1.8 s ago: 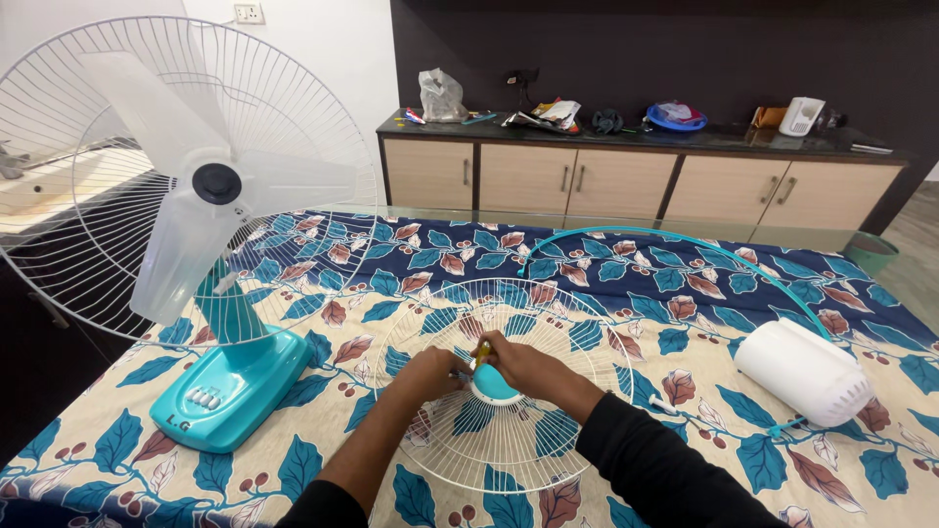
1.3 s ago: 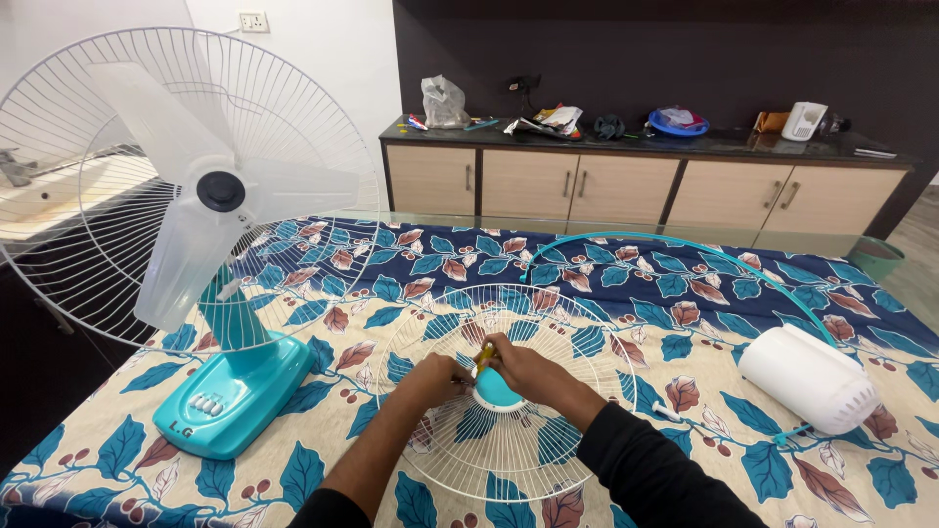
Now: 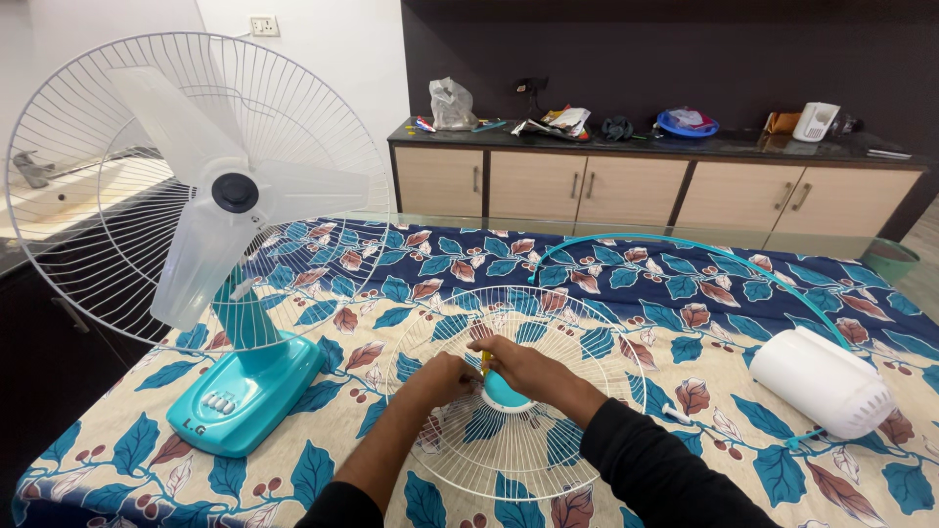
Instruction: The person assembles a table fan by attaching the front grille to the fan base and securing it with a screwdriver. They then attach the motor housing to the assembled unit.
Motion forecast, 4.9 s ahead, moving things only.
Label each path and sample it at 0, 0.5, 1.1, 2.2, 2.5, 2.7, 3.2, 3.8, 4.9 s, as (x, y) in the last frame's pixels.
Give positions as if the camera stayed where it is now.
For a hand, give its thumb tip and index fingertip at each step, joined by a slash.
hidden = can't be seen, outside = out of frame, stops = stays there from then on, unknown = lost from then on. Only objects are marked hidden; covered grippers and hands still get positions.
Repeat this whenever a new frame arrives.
right hand: (491, 366)/(475, 343) (491, 363)/(480, 349) (493, 365)/(475, 342) (482, 369)/(468, 349) (490, 370)/(473, 340) (487, 366)/(471, 350) (489, 366)/(468, 349) (484, 369)/(463, 347) (463, 382)/(450, 367)

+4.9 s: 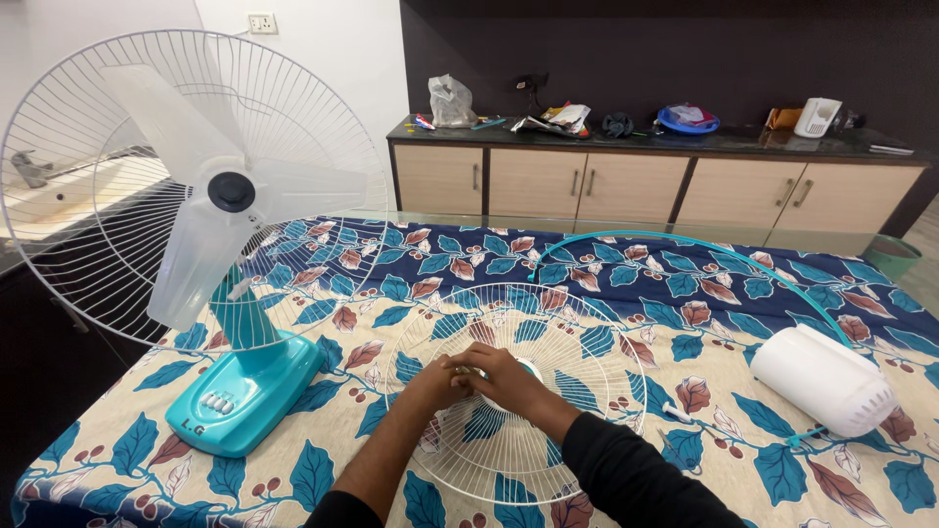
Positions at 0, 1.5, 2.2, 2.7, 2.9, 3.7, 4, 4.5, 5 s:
yellow screwdriver: (477, 373) (484, 361) (478, 362) (476, 362) (478, 362) (481, 360) (478, 353) (481, 356) (479, 346)
left hand: (472, 388)/(469, 380) (473, 394)/(481, 380) (475, 395)/(476, 380) (478, 384)/(476, 373) (485, 378)/(475, 370) (479, 376)/(478, 377) (480, 375)/(477, 374) (485, 367)/(476, 352) (486, 363)/(478, 330)
right hand: (461, 380)/(449, 366) (483, 362)/(475, 347) (481, 363)/(465, 342) (476, 362)/(462, 346) (483, 359)/(465, 341) (474, 357)/(475, 341) (472, 358)/(469, 340) (484, 354)/(464, 346) (477, 352)/(470, 341)

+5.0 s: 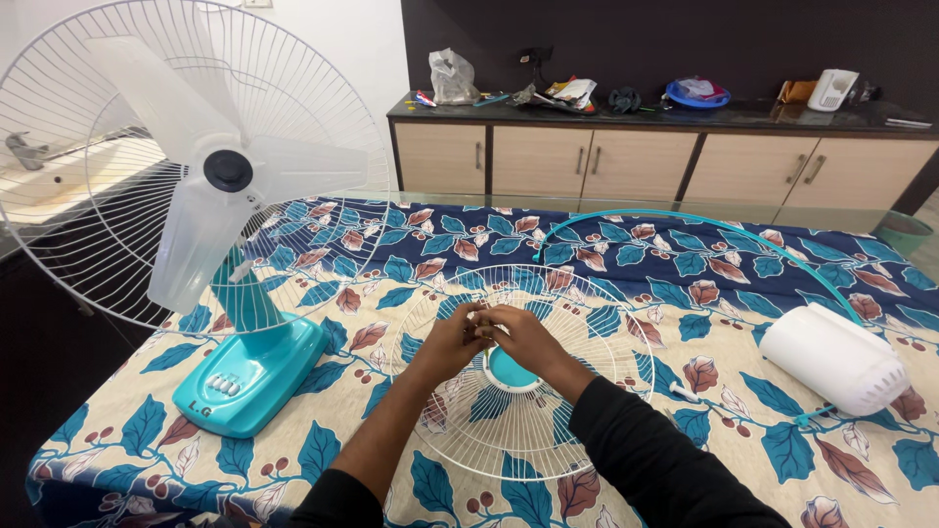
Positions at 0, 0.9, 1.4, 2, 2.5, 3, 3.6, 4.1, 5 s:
yellow screwdriver: (483, 326) (487, 330) (520, 332) (553, 346) (546, 346) (535, 356) (538, 357) (537, 356) (545, 353)
left hand: (490, 342)/(481, 309) (487, 342)/(485, 312) (510, 389)/(512, 343) (525, 404)/(536, 368) (525, 404)/(536, 369) (526, 404)/(532, 373) (529, 404)/(535, 371) stops
right hand: (481, 332)/(474, 321) (483, 335)/(485, 318) (523, 325)/(519, 314) (555, 339)/(542, 323) (549, 341)/(537, 323) (532, 350)/(525, 340) (532, 348)/(525, 338) (535, 351)/(522, 334) (541, 348)/(533, 333)

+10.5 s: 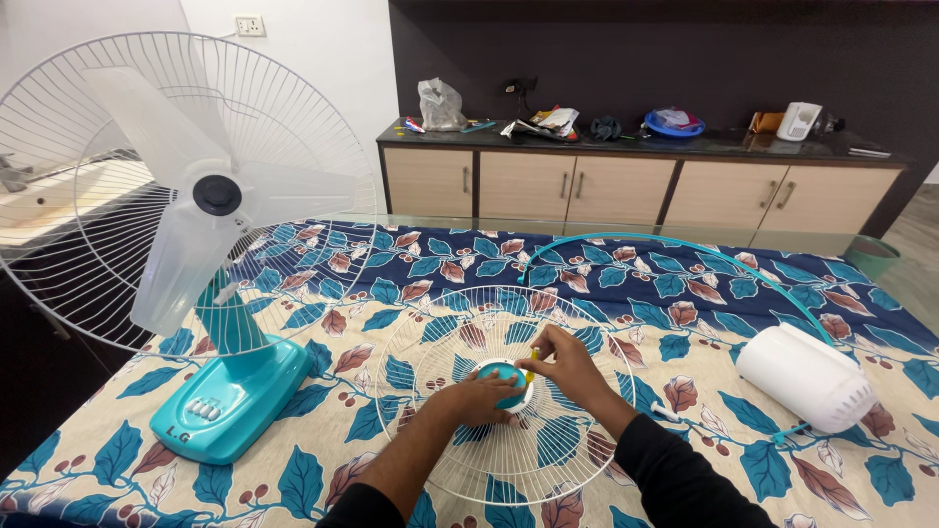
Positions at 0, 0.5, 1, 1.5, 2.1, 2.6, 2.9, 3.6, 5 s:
yellow screwdriver: (533, 365) (601, 328) (711, 384) (719, 390) (731, 398) stops
white wire front grille with teal cap: (500, 386) (499, 385) (496, 386) (499, 387) (492, 350) (530, 327) (537, 328) (548, 325) (669, 298)
small white plastic knob pin: (665, 412) (665, 412) (665, 412) (665, 412) (673, 397) (674, 370) (671, 369) (673, 371) (659, 349)
left hand: (517, 425)/(526, 390) (515, 423)/(523, 389) (447, 342)/(440, 316) (393, 365)/(394, 370) (389, 359)/(395, 363) (453, 349)/(444, 349) (424, 360)/(427, 360) (236, 366)/(211, 366) (245, 289)/(235, 284)
right hand: (517, 365)/(537, 354) (594, 334)/(613, 326) (710, 394)/(731, 394) (681, 399)/(692, 393) (671, 400)/(666, 388) (643, 369)/(669, 369) (634, 368)/(666, 365) (656, 362)/(644, 364) (630, 339)/(648, 342)

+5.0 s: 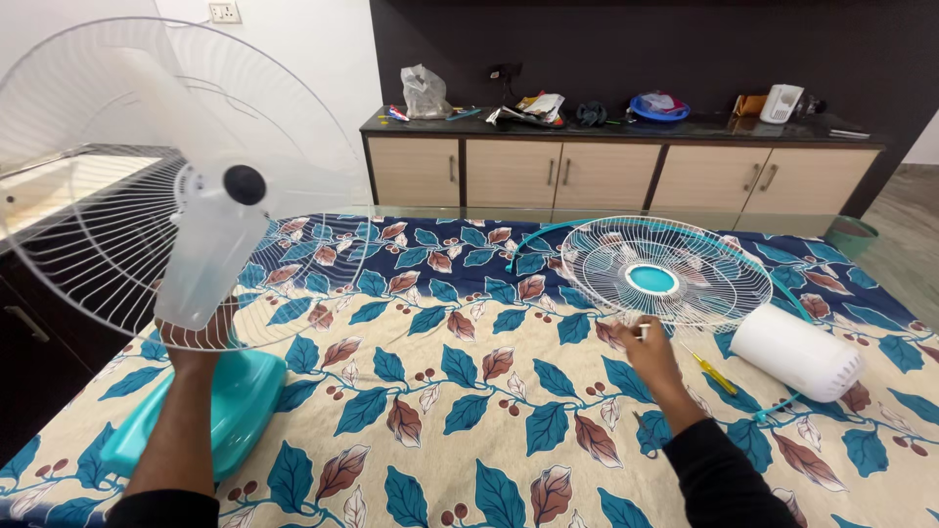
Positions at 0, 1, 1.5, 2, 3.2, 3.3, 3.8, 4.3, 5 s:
teal table fan with blades and rear guard: (200, 261) (321, 294) (382, 318) (388, 315) (393, 342) stops
small white plastic knob pin: (644, 331) (554, 309) (589, 327) (592, 328) (584, 342) (574, 349) (530, 364) (499, 385) (497, 384)
left hand: (225, 286)/(214, 282) (277, 285)/(281, 277) (316, 312)/(337, 288) (321, 338)/(339, 293) (323, 350)/(336, 336) (322, 354)/(333, 339) (423, 392)/(403, 378) (457, 363)/(444, 349) (466, 354)/(461, 349)
right hand: (616, 323)/(634, 326) (560, 271)/(548, 286) (573, 319)/(577, 320) (565, 334)/(579, 311) (572, 336)/(577, 335) (565, 347)/(564, 348) (525, 362)/(518, 359) (503, 392)/(500, 383) (500, 394)/(495, 379)

